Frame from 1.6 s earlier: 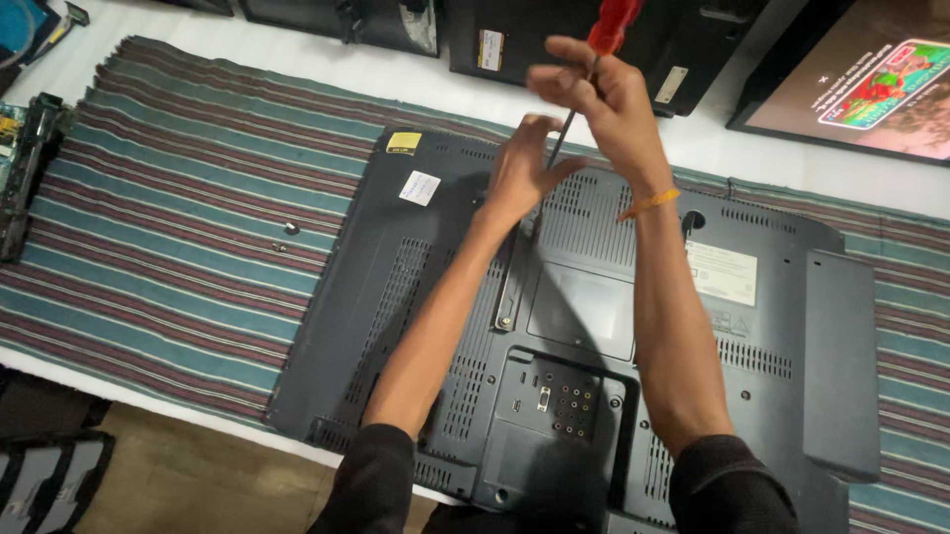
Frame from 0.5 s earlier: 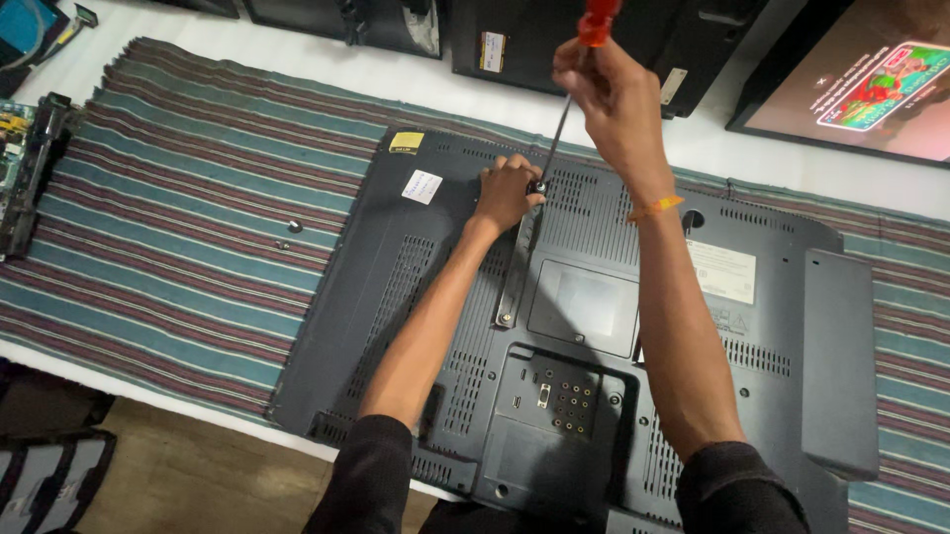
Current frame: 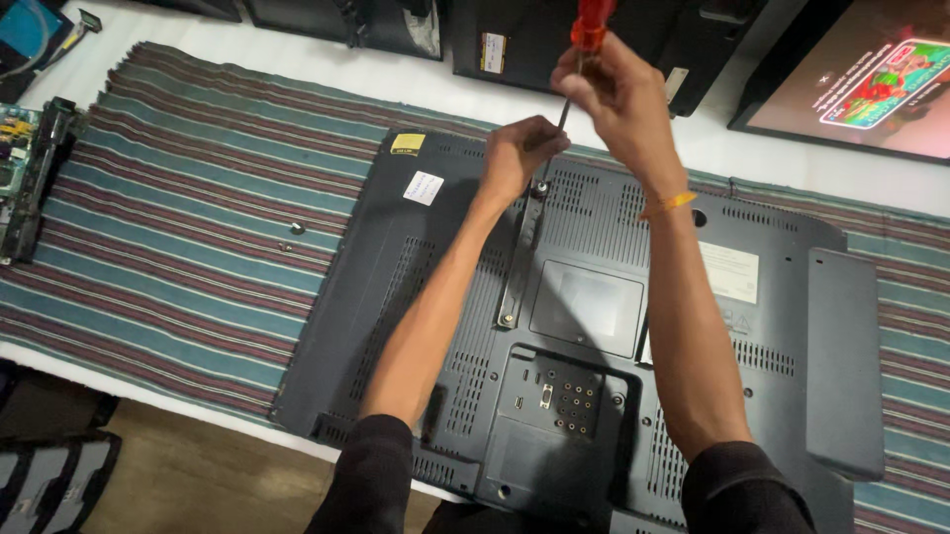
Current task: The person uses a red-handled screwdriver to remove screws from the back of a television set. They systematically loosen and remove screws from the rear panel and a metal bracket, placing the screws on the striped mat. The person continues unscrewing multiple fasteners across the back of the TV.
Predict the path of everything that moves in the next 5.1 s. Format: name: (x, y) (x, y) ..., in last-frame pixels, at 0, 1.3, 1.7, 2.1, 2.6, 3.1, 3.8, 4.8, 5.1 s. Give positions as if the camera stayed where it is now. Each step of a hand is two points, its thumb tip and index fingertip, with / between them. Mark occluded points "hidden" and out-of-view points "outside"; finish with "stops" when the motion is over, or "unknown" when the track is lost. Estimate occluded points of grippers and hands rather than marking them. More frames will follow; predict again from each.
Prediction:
red-handled screwdriver: (577, 71) (585, 80) (577, 79) (577, 75) (543, 101) (576, 116) (743, 164) (597, 232) (574, 234)
silver bolt with washer: (540, 190) (540, 190) (540, 190) (540, 190) (540, 190) (532, 195) hidden (282, 259) (282, 259)
left hand: (569, 139)/(563, 136) (582, 128)/(587, 121) (576, 131)/(571, 127) (571, 133)/(559, 132) (569, 123)/(574, 137) (530, 209)/(541, 187) (478, 164)/(472, 149) (530, 310)/(536, 290) (521, 311)/(526, 295)
right hand: (564, 88)/(572, 71) outside/(597, 26) (558, 75)/(559, 61) (559, 66)/(564, 24) outside/(611, 8) (556, 128)/(560, 112) (770, 157)/(761, 150) (573, 232)/(580, 237) (550, 238)/(557, 231)

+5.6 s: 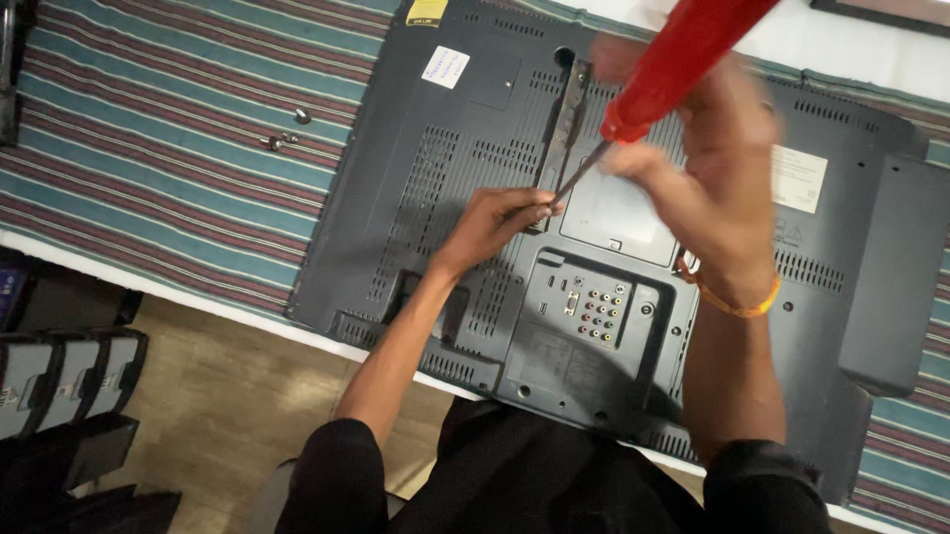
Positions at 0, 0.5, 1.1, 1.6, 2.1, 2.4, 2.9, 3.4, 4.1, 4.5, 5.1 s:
red-handled screwdriver: (612, 136) (589, 127) (571, 122) (571, 116) (586, 94) (567, 108) (626, 101) (813, 125) (787, 167) (921, 178) (703, 171)
metal mounting bracket: (560, 142) (560, 142) (560, 142) (560, 142) (560, 142) (560, 142) (560, 142) (560, 142) (560, 142) (564, 145) (588, 189)
metal mounting bracket: (725, 181) (725, 181) (725, 181) (725, 181) (725, 181) (725, 181) (725, 181) (725, 181) (725, 181) (725, 181) (677, 179)
silver bolt with washer: (535, 222) (535, 222) (535, 222) (535, 222) (532, 219) (533, 217) (528, 216) hidden hidden (268, 153) (268, 153)
left hand: (548, 215)/(560, 196) (566, 200)/(579, 182) (578, 179)/(557, 158) (575, 178)/(562, 138) (549, 232)/(536, 195) (543, 239)/(535, 212) (543, 231)/(536, 213) (547, 210)/(538, 201) (270, 124)/(255, 129) (581, 148)/(550, 108) (568, 163)/(584, 169)
right hand: (602, 151)/(623, 58) outside (561, 125)/(567, 69) (554, 139)/(551, 101) (558, 128)/(556, 86) (556, 138)/(551, 112) (592, 134)/(589, 114) (760, 114)/(759, 111) (830, 177)/(813, 149) (869, 175)/(863, 183) (655, 169)/(690, 167)

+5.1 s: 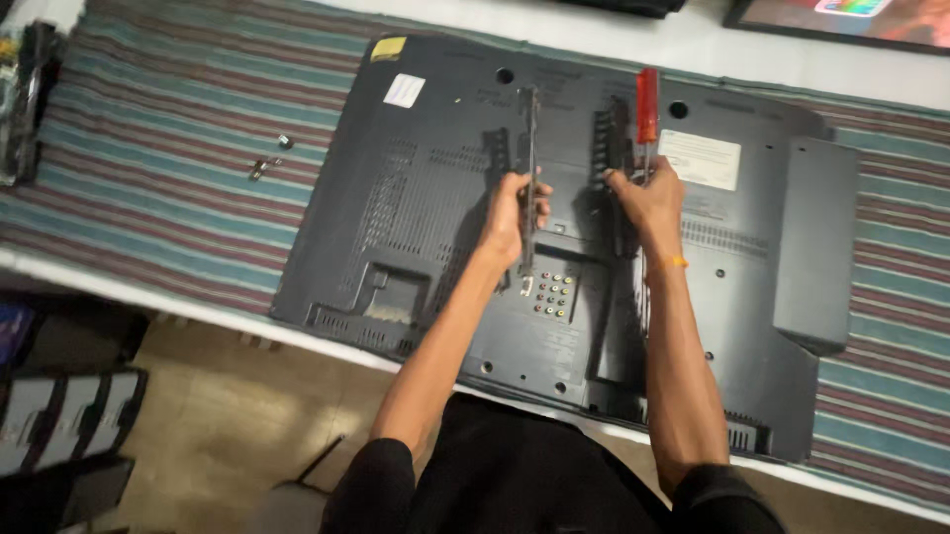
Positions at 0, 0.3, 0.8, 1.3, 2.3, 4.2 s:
red-handled screwdriver: (647, 171) (536, 165) (621, 197) (688, 162) (655, 144) (619, 145)
metal mounting bracket: (530, 181) (455, 179) (195, 200) (194, 192) stops
metal mounting bracket: (619, 175) (498, 167) (216, 191) stops
left hand: (525, 171)/(542, 176) (489, 155)/(512, 164) (239, 183)/(200, 174) (466, 187)/(471, 162) (579, 229)/(583, 224) (606, 188)/(623, 179)
right hand: (604, 171)/(637, 168) (512, 164)/(527, 157) (649, 156)/(615, 176) (739, 145)/(724, 174) (707, 123)/(694, 141) (685, 70)/(664, 92)

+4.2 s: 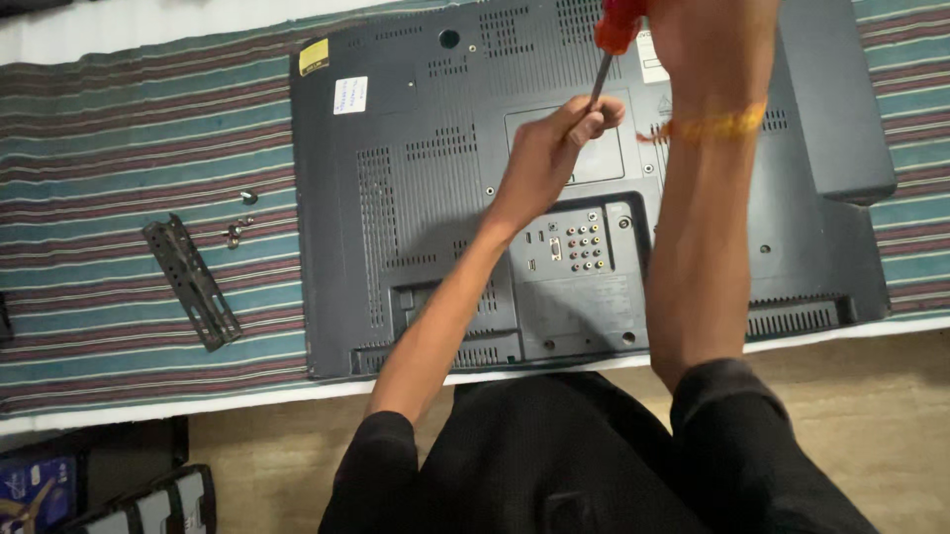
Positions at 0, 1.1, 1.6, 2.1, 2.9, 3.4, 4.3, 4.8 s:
red-handled screwdriver: (604, 67) (617, 63) (640, 53) (611, 50) (604, 45) (606, 63) (635, 79) (781, 46)
left hand: (604, 118)/(617, 101) (611, 121)/(610, 104) (608, 123)/(610, 111) (604, 117)/(609, 108) (601, 121)/(594, 114) (600, 128)/(603, 106) (585, 184)/(572, 170) (576, 177)/(572, 172)
right hand: outside outside/(679, 22) outside/(690, 3) unknown

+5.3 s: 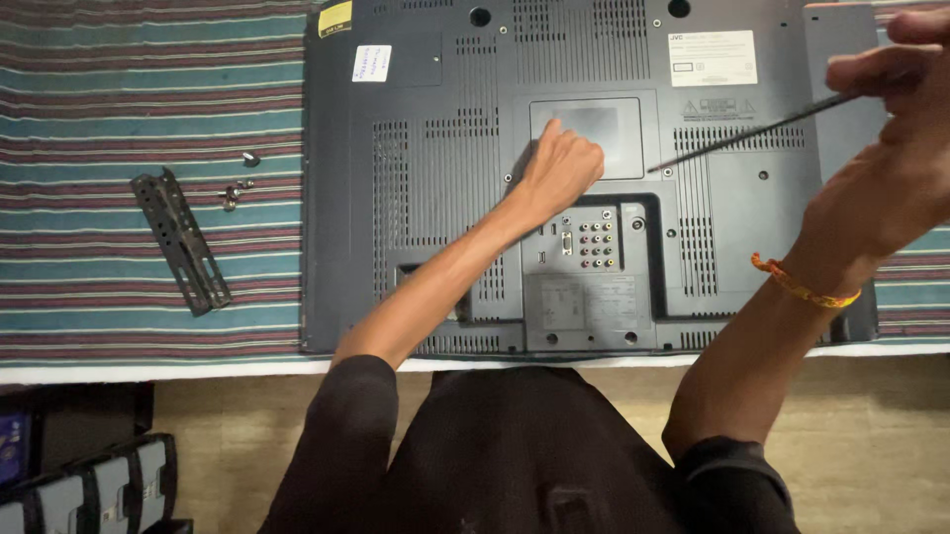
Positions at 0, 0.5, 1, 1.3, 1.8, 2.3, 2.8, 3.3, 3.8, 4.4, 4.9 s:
red-handled screwdriver: (834, 101) (821, 183) (823, 175) (833, 206) (816, 208) (810, 199) (830, 185) (719, 160) (666, 117) (730, 143) (787, 165)
left hand: (592, 158)/(580, 167) (262, 173)/(264, 172) (507, 174)/(498, 159) (583, 177)/(584, 177) (579, 173)/(580, 173) (576, 176)/(581, 169) (566, 53)/(559, 50) (571, 236)/(578, 220) (553, 231)/(561, 214) (615, 223)/(626, 211) (592, 180)/(596, 170)
right hand: (944, 76)/(882, 128) (932, 112)/(861, 171) outside/(868, 160) outside/(904, 168) outside/(884, 177) outside/(874, 172) outside/(915, 166) (798, 106)/(748, 143) (701, 105)/(688, 127) (788, 115)/(760, 119) (841, 135)/(808, 140)

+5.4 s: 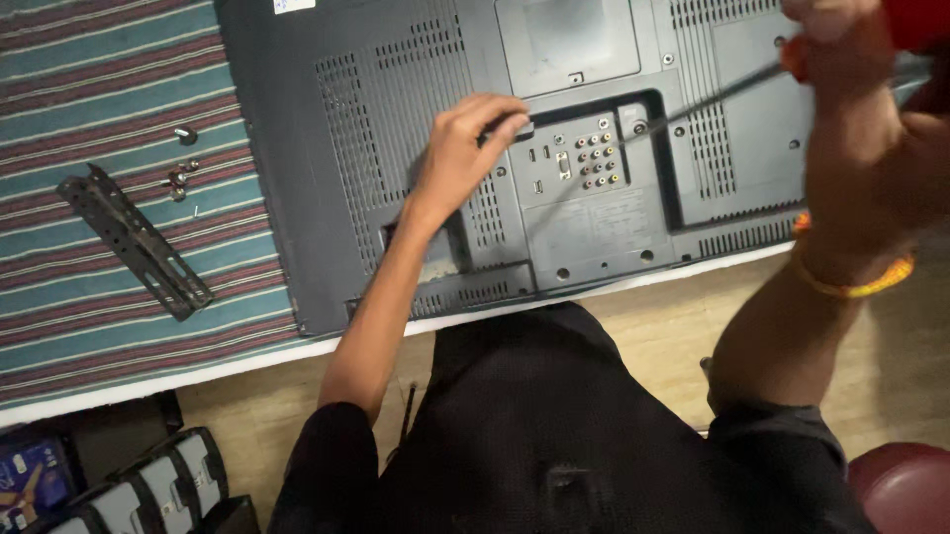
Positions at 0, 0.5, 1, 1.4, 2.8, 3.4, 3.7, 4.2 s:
red-handled screwdriver: (772, 71) (748, 221) (798, 282) (889, 296) (612, 283) (572, 269) (560, 281) (575, 386)
left hand: (522, 120)/(524, 107) (564, 224)/(571, 206) (494, 249)/(493, 236) (497, 241)/(497, 228) (492, 271)/(496, 253) (545, 273)/(556, 261) (555, 273)/(561, 250) (562, 280)/(560, 253)
right hand: (839, 41)/(799, 46) (813, 187)/(782, 178) (913, 272)/(881, 249) outside/(948, 273) (601, 270)/(645, 241) (624, 316)/(693, 232) (647, 370)/(533, 294) (678, 332)/(538, 335)

